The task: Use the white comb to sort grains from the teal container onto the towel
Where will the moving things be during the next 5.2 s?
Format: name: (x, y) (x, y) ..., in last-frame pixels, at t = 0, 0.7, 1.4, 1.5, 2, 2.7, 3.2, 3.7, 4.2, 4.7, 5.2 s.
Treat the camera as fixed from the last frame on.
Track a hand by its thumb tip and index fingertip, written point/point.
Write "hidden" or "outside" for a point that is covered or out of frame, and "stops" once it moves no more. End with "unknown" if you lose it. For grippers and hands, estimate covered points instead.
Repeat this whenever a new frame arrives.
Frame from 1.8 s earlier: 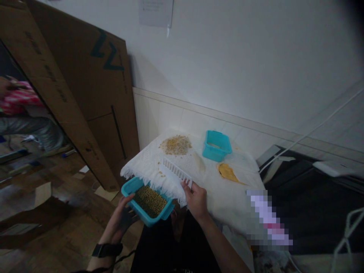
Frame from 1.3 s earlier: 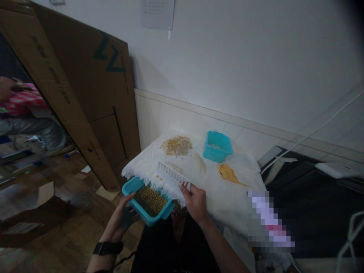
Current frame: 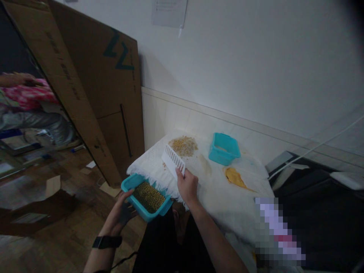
white slotted plastic comb: (173, 162) (173, 165) (173, 168) (173, 169) (170, 173) (182, 169) (183, 170) (181, 170) (179, 167) (180, 166) (176, 167)
right hand: (177, 168)/(177, 176) (178, 171)/(178, 180) (180, 175)/(179, 183) (180, 176)/(179, 185) (177, 179)/(176, 186) (187, 178)/(186, 182) (189, 179)/(188, 184) (187, 177)/(186, 183) (185, 175)/(183, 182) (186, 174)/(185, 184) (182, 174)/(181, 184)

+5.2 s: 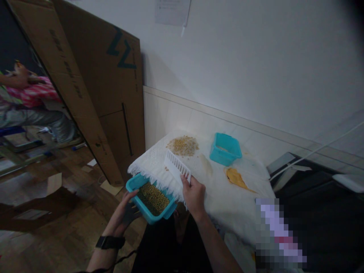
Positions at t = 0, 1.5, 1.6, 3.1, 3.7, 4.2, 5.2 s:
white slotted plastic comb: (177, 167) (189, 168) (196, 167) (194, 172) (194, 166) (193, 166) (190, 173)
right hand: (183, 174)/(182, 184) (195, 179)/(192, 182) (202, 177)/(199, 179) (202, 179)/(200, 185) (201, 172)/(198, 178) (200, 171)/(197, 178) (198, 181)/(194, 185)

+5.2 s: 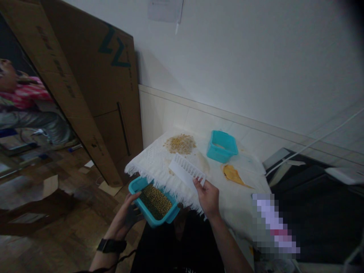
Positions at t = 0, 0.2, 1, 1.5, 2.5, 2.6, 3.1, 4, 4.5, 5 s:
white slotted plastic comb: (187, 171) (185, 171) (184, 173) (185, 172) (179, 173) (180, 174) (174, 178) (172, 177) (172, 177) (194, 170)
right hand: (194, 178)/(191, 183) (193, 179)/(190, 182) (192, 179)/(190, 186) (192, 178)/(191, 186) (187, 180)/(186, 186) (187, 180)/(186, 187) (183, 182)/(181, 186) (180, 182)/(179, 189) (181, 181)/(179, 186) (201, 176)/(201, 184)

